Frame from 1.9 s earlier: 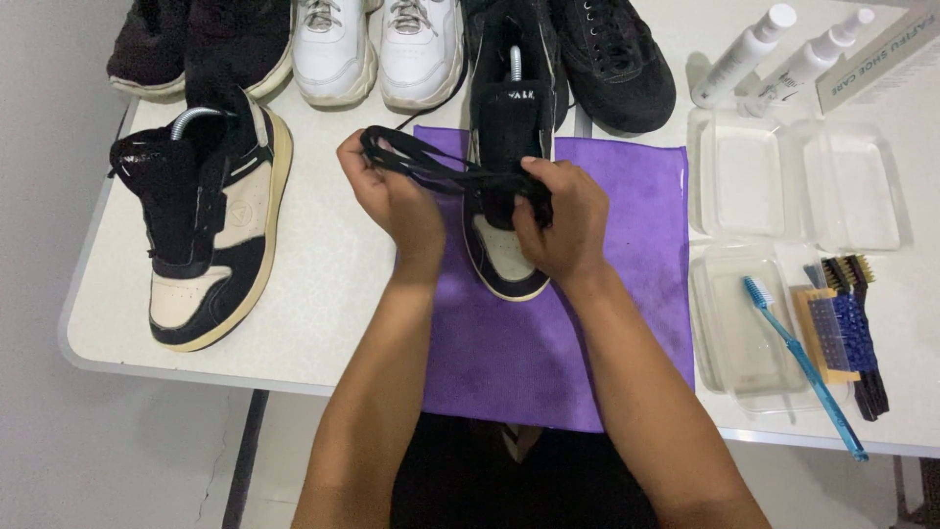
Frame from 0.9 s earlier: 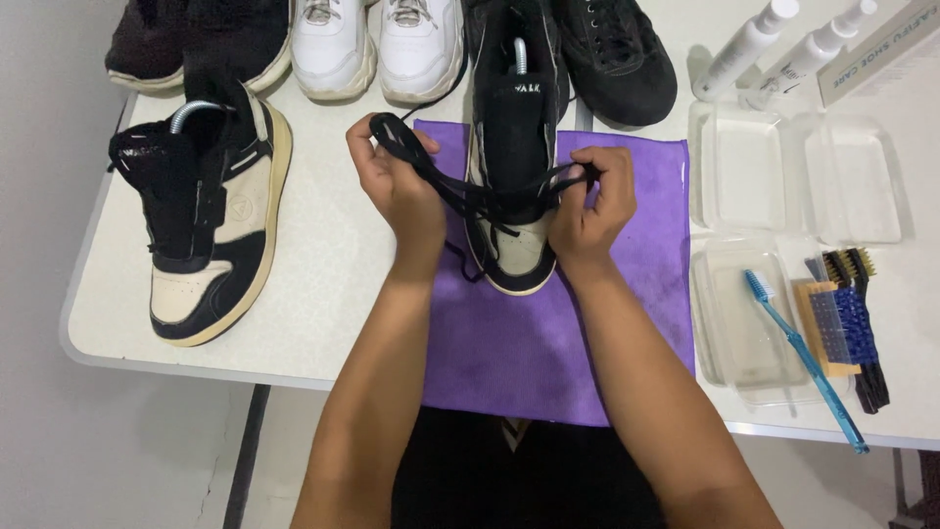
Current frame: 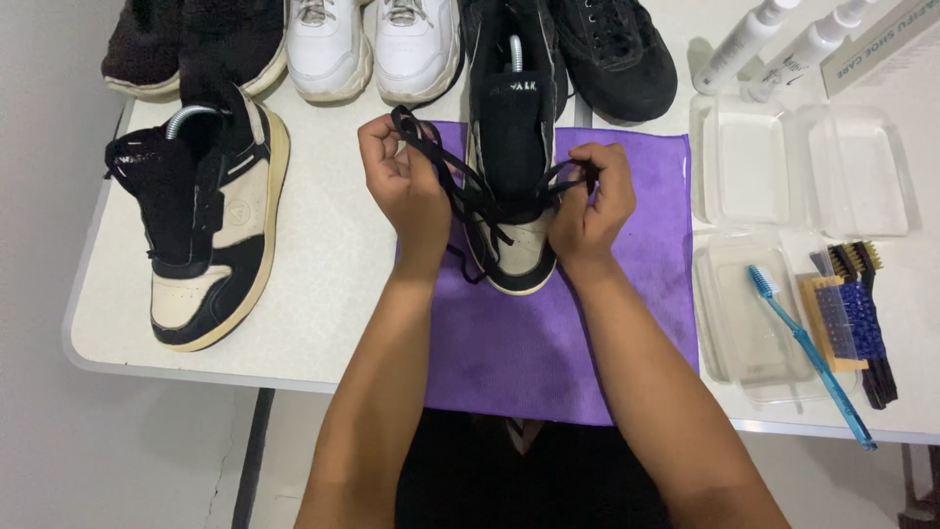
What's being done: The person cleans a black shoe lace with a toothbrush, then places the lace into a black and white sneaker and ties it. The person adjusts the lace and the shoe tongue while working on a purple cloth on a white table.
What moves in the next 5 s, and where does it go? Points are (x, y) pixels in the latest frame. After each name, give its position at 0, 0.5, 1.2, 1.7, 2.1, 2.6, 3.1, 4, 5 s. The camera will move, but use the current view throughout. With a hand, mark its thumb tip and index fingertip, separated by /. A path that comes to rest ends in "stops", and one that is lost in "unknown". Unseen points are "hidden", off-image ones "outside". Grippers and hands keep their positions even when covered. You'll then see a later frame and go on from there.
black shoelace: (461, 185) (440, 182) (463, 203) (461, 200) (462, 197) (461, 195) (471, 214) (502, 221) (495, 211)
left hand: (410, 139)/(409, 126) (391, 125)/(404, 125) (434, 153)/(450, 163) (438, 145)/(447, 146) (441, 143)/(449, 145) (443, 136)/(442, 139) (435, 152)/(440, 127) (459, 181)/(466, 169) (385, 160)/(391, 146)
right hand: (577, 164)/(569, 155) (538, 224)/(513, 207) (516, 207)/(509, 186) (562, 176)/(559, 171) (562, 176)/(559, 174) (658, 149)/(656, 143) (657, 149)/(656, 140) (658, 144)/(653, 142) (650, 143)/(651, 133)

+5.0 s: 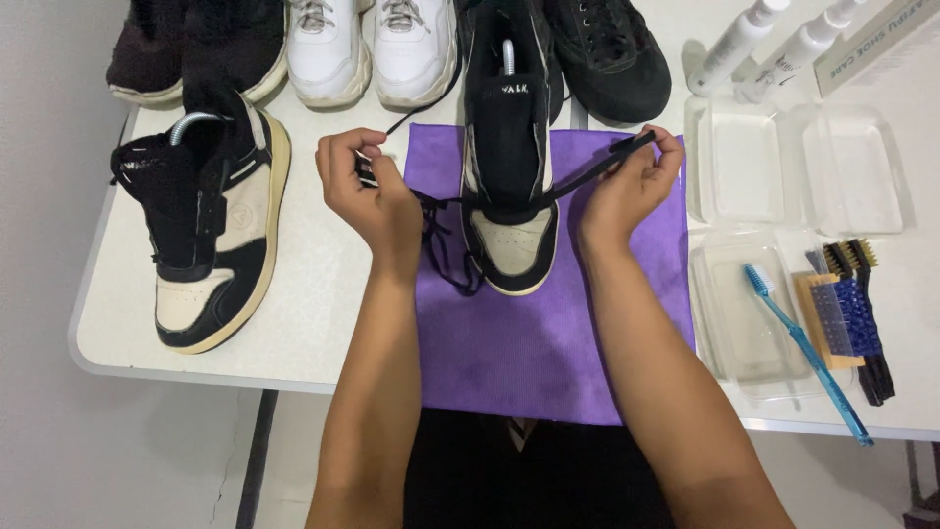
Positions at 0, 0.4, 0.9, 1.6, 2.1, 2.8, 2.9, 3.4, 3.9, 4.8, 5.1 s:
black shoelace: (492, 212) (499, 216) (499, 215) (504, 218) (501, 215) (501, 221) (510, 221) (508, 197) (545, 176) (476, 227) (512, 185)
left hand: (381, 162)/(387, 149) (459, 171)/(462, 162) (463, 173)/(465, 163) (493, 189)/(481, 171) (477, 212)/(471, 205) (501, 213)/(510, 195) (512, 215)/(519, 199) (432, 176)/(443, 164) (375, 143)/(403, 171) (459, 167)/(452, 153) (452, 158)/(426, 146)
right hand: (645, 143)/(646, 132) (634, 137)/(634, 128) (624, 135)/(623, 123) (613, 137)/(627, 124) (612, 145)/(617, 131) (494, 245)/(509, 208) (504, 248)/(516, 217) (599, 197)/(592, 197) (647, 153)/(664, 134) (488, 221)/(486, 223) (604, 166)/(603, 171)

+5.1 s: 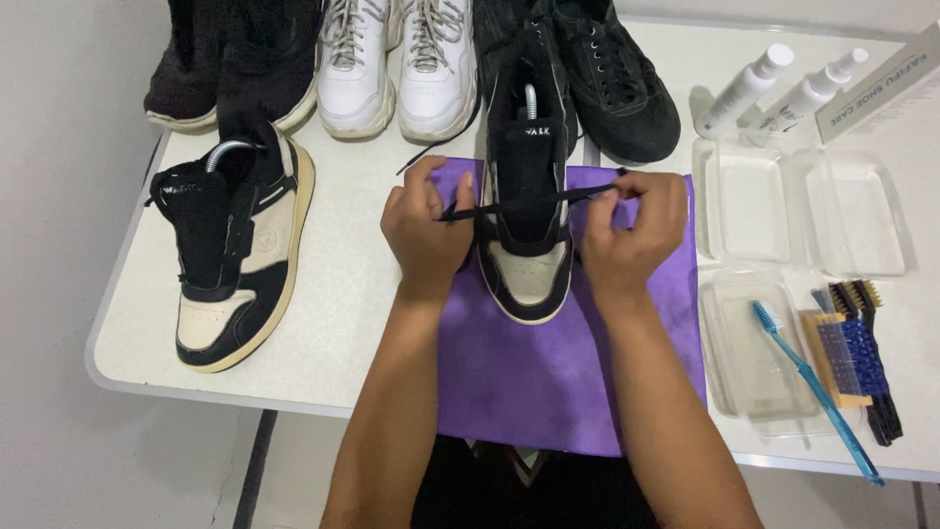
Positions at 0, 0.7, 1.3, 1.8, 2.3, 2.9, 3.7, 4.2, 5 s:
black shoelace: (526, 203) (578, 206) (506, 238) (572, 199) (565, 202) (569, 194) (578, 212) (507, 248) (591, 214)
left hand: (469, 176)/(445, 164) (449, 156)/(432, 171) (497, 191)/(480, 196) (527, 220)/(489, 204) (519, 221)/(487, 219) (473, 198)/(474, 204) (448, 174)/(447, 198) (492, 198)/(480, 197) (495, 203)/(481, 186)
right hand: (614, 187)/(614, 192) (688, 171)/(689, 157) (494, 236)/(497, 222) (592, 196)/(583, 168) (585, 197)/(572, 174) (622, 187)/(605, 171) (677, 186)/(635, 181) (498, 252)/(505, 244) (674, 171)/(663, 175)

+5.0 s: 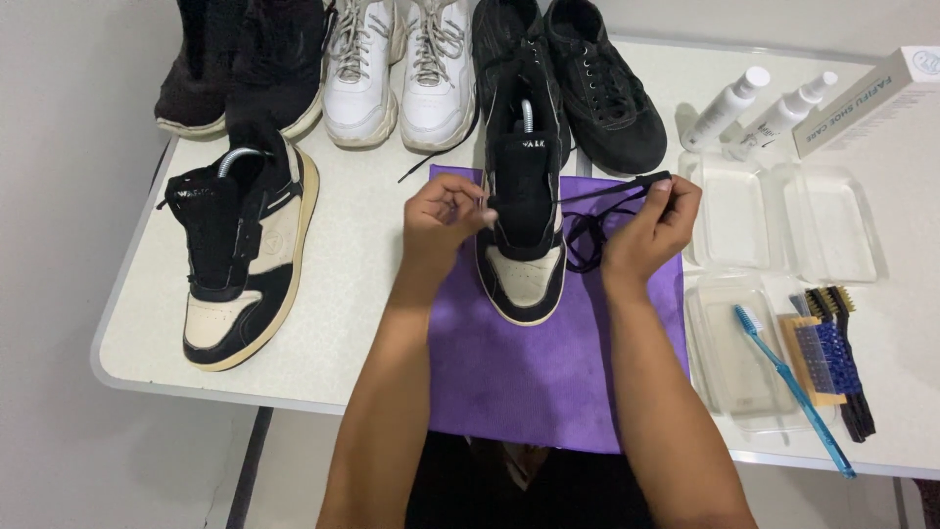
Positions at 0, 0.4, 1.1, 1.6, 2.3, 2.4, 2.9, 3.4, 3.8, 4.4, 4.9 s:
black shoelace: (587, 223) (583, 224) (582, 228) (557, 210) (556, 236) (548, 240) (507, 243) (523, 239) (526, 242) (531, 247) (535, 252)
left hand: (496, 212)/(482, 196) (510, 219)/(495, 203) (416, 173)/(411, 163) (493, 212)/(512, 187) (497, 216)/(500, 196) (495, 219)/(499, 196) (497, 221)/(493, 203) (517, 219)/(510, 190) (529, 214)/(537, 172) (530, 215)/(536, 179) (547, 189)/(572, 114)
right hand: (667, 184)/(656, 187) (659, 184)/(647, 189) (654, 189)/(653, 180) (562, 211)/(539, 202) (532, 215)/(529, 211) (517, 225)/(523, 219) (504, 225)/(502, 217) (532, 194)/(531, 187) (532, 194)/(533, 190) (538, 201)/(536, 196) (542, 207)/(546, 194)

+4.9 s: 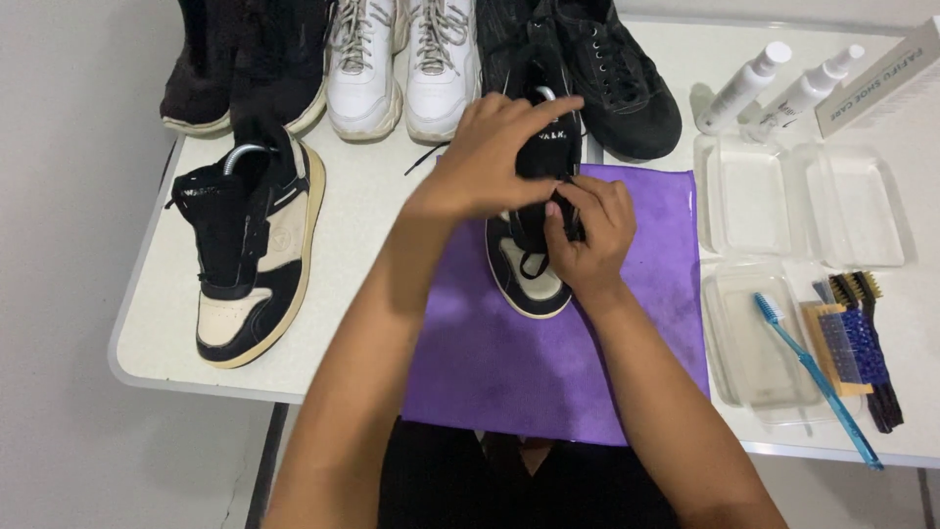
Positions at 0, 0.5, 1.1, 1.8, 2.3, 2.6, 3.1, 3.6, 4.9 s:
black shoelace: (546, 247) (539, 252) (539, 253) (538, 252) (529, 255) (529, 258) stops
left hand: (558, 181)/(583, 101) (552, 198)/(553, 141) (547, 197)/(539, 183) (569, 139)/(549, 61) (520, 218)/(491, 216) (518, 213)/(490, 214) (521, 150)/(503, 101) (500, 100)/(504, 112) (520, 93)/(529, 101)
right hand: (552, 200)/(557, 186) (543, 203)/(554, 201) (544, 205)/(553, 205) (542, 202)/(553, 211) (537, 205)/(540, 212) (536, 206)/(536, 212) (530, 209)/(535, 215) (534, 211)/(537, 217) (538, 212)/(546, 219)

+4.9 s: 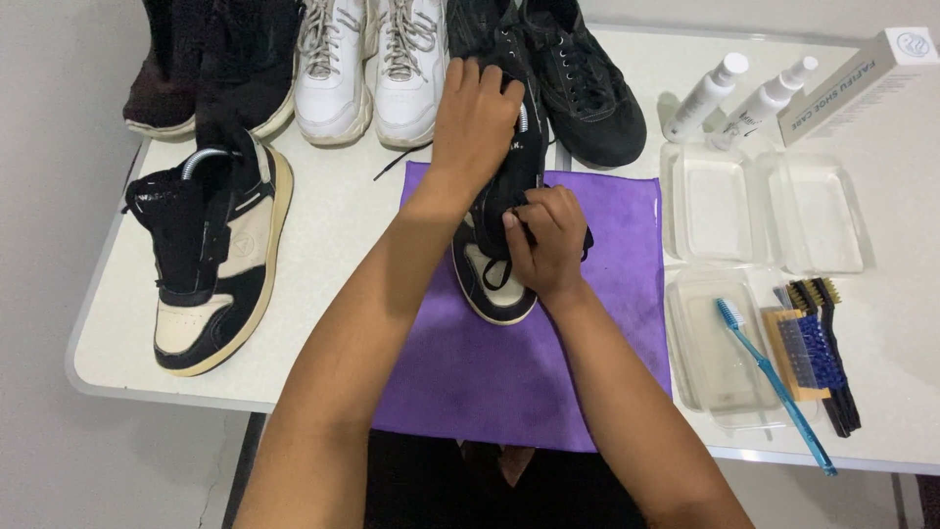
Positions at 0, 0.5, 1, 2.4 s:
metal spring shoe tree: (521, 115) (520, 118) (507, 114) (483, 77)
left hand: (495, 95)/(504, 104) (496, 105)/(506, 111) (527, 94)/(507, 109) (498, 110)/(475, 65)

